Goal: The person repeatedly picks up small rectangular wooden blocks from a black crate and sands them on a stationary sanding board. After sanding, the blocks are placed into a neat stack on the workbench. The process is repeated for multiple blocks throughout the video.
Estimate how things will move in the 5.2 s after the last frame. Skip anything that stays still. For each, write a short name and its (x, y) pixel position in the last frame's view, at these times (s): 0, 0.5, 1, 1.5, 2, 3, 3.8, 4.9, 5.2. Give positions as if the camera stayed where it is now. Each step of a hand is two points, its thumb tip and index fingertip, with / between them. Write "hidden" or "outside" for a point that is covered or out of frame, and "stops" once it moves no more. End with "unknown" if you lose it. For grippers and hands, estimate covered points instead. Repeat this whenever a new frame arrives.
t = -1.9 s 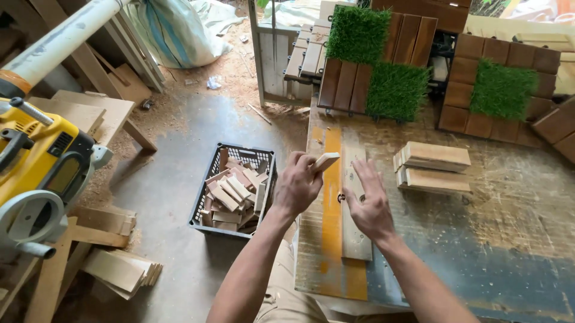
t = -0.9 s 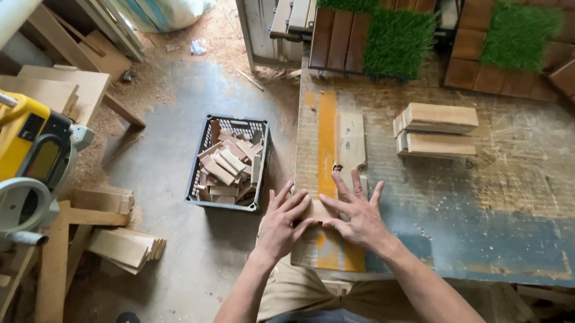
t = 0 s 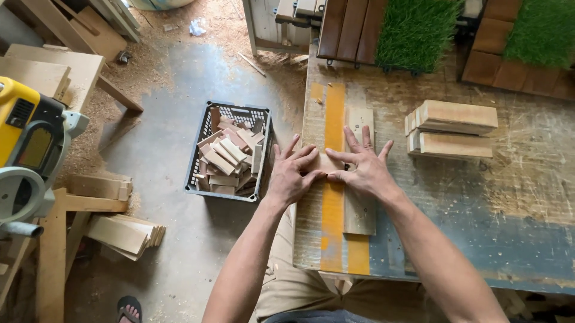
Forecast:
pale wooden block: (323, 162) (324, 141) (332, 148) (353, 191) (363, 213) (254, 132) stops
tan wooden block: (456, 146) (456, 146) (456, 146) (456, 146) (456, 146) (456, 146) (429, 167) (317, 203) (325, 188)
left hand: (324, 175)/(319, 151) (323, 151)/(319, 129) (328, 148)/(329, 177) (311, 193)/(332, 192) (351, 253)/(342, 218) (270, 193)/(251, 182) (417, 185)/(406, 159) (320, 213)/(313, 194) (322, 196)/(318, 180)
right hand: (327, 179)/(325, 154) (327, 154)/(327, 132) (355, 168)/(371, 121) (393, 207)/(401, 179) (410, 231)/(415, 216) (430, 217)/(431, 213) (446, 187)/(462, 175) (327, 217)/(331, 192) (327, 200)/(333, 178)

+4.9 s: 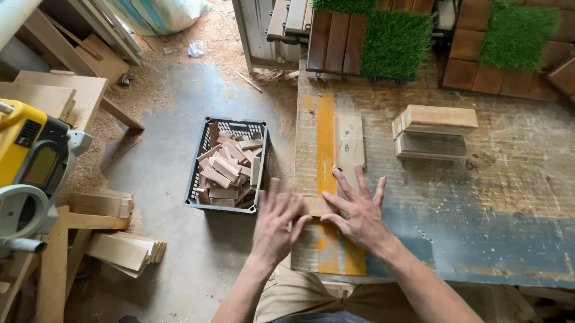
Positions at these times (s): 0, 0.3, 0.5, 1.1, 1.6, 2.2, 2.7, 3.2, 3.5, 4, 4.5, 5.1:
tan wooden block: (310, 205) (317, 191) (316, 172) (315, 151) (318, 121) (315, 128) (294, 212) (306, 210) (315, 201) (316, 171) (314, 169) (314, 166)
left hand: (313, 214)/(305, 197) (315, 199)/(310, 184) (314, 180)/(310, 164) (313, 159)/(309, 144) (316, 127)/(312, 113) (310, 143)/(306, 140) (294, 212)/(269, 192) (307, 221)/(275, 191) (315, 211)/(309, 191) (318, 182)/(310, 163) (317, 180)/(310, 161) (316, 176)/(309, 157)
right hand: (319, 219)/(323, 195) (319, 203)/(324, 182) (319, 182)/(322, 162) (322, 160)/(323, 143) (323, 129)/(325, 112) (354, 156)/(352, 141) (333, 231)/(335, 202) (321, 226)/(322, 199) (324, 213)/(322, 188) (320, 184)/(322, 164) (320, 182)/(322, 162) (320, 179)/(322, 158)

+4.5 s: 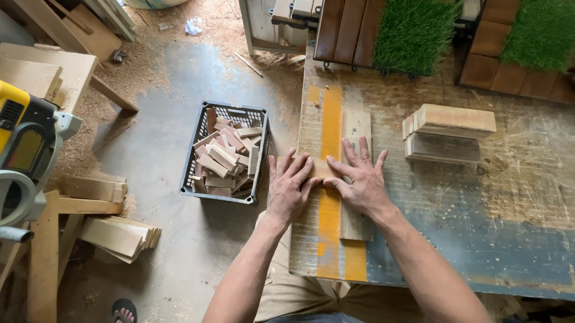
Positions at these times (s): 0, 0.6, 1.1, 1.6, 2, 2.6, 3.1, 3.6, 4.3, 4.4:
tan wooden block: (319, 169) (319, 165) (320, 151) (321, 125) (323, 112) (329, 160) (342, 191) (310, 211) (260, 233) (263, 221)
left hand: (321, 179)/(314, 159) (320, 175)/(313, 155) (322, 160)/(315, 141) (323, 132)/(316, 113) (323, 119)/(314, 100) (344, 154)/(339, 186) (330, 217)/(321, 176) (281, 238)/(281, 212) (251, 250)/(246, 254) (250, 242)/(246, 243)
right hand: (324, 183)/(327, 160) (324, 179)/(327, 156) (326, 163)/(326, 140) (328, 133)/(328, 111) (341, 122)/(338, 106) (365, 162)/(371, 132) (390, 208)/(392, 186) (345, 224)/(345, 199) (259, 268)/(252, 247) (262, 269)/(254, 248)

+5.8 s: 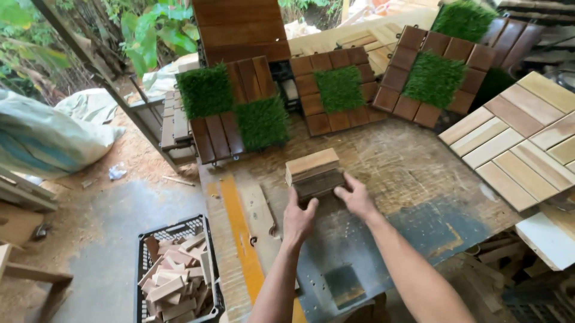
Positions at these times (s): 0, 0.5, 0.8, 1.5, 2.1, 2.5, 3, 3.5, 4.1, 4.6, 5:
dark grey-brown wooden block: (319, 186) (314, 206) (286, 242) (245, 278) (245, 270) (242, 244) (241, 222) (241, 204) (232, 280) (248, 290) (258, 284)
left hand: (319, 200)/(296, 183) (307, 226)/(286, 207) (270, 270)/(250, 250) (209, 301)/(203, 287) (237, 282)/(225, 269) (234, 252)/(223, 243) (231, 231)/(221, 223) (226, 219)/(221, 196) (212, 282)/(186, 266) (227, 292)/(201, 290) (239, 297)/(231, 280)
right hand: (333, 187)/(342, 173) (334, 216)/(336, 198) (306, 249)/(304, 234) (261, 286)/(255, 278) (247, 280)/(242, 260) (240, 251)/(240, 236) (236, 229)/(235, 215) (251, 221)/(248, 200) (254, 276)/(246, 246) (257, 301)/(247, 268) (255, 297)/(249, 270)

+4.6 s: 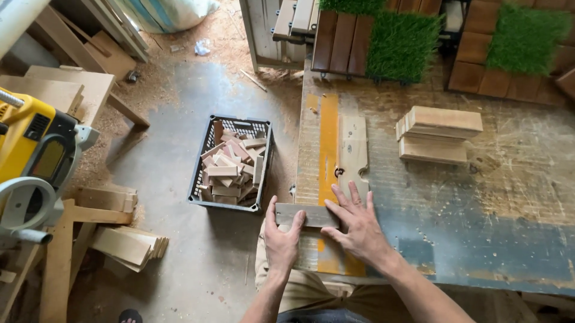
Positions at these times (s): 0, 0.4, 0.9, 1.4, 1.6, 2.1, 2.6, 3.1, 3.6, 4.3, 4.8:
dark grey-brown wooden block: (306, 215) (317, 214) (317, 204) (318, 172) (318, 166) (320, 134) (267, 205) (251, 234) (251, 249) hidden hidden
left hand: (302, 212)/(274, 197) (310, 221)/(307, 202) (315, 212)/(309, 195) (315, 181)/(310, 164) (316, 174)/(311, 158) (314, 141)/(311, 128) (232, 200)/(250, 199) (220, 252)/(222, 236) (235, 267)/(236, 255) (251, 217)/(257, 219) (334, 195)/(330, 181)
right hand: (322, 232)/(324, 199) (322, 227)/(324, 201) (321, 218)/(323, 194) (321, 185)/(324, 163) (322, 177)/(324, 156) (326, 143)/(330, 125) (300, 191)/(296, 173) (279, 215)/(269, 205) (272, 219)/(269, 218) (281, 223)/(275, 215) (440, 178)/(439, 169)

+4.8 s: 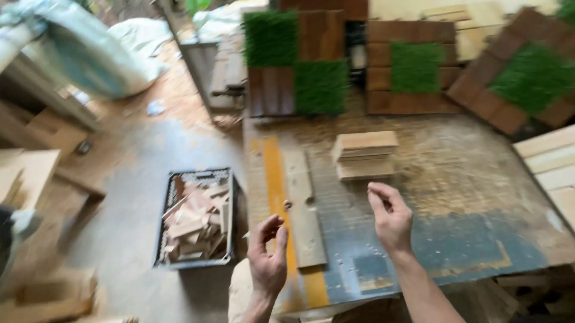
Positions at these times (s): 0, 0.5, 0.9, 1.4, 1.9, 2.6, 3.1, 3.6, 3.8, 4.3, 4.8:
light brown wooden block: (367, 141) (368, 142) (319, 202) (266, 257) (268, 252) (271, 213) (272, 206) (271, 178) (270, 170) (275, 216) (267, 264)
left hand: (282, 229)/(277, 217) (370, 170)/(345, 141) (301, 227)/(289, 209) (247, 268)/(235, 254) (263, 264)/(250, 247) (266, 221)/(261, 210) (264, 213)/(260, 203) (265, 185)/(261, 175) (264, 186)/(256, 166) (276, 220)/(254, 202) (263, 266)/(232, 257)
right hand: (372, 194)/(370, 186) (389, 158)/(395, 140) (340, 216)/(339, 213) (291, 270)/(292, 247) (287, 263)/(286, 238) (280, 223)/(280, 202) (280, 214)/(279, 195) (278, 186)/(276, 169) (284, 172)/(286, 159) (286, 238)/(287, 196) (276, 279)/(276, 245)

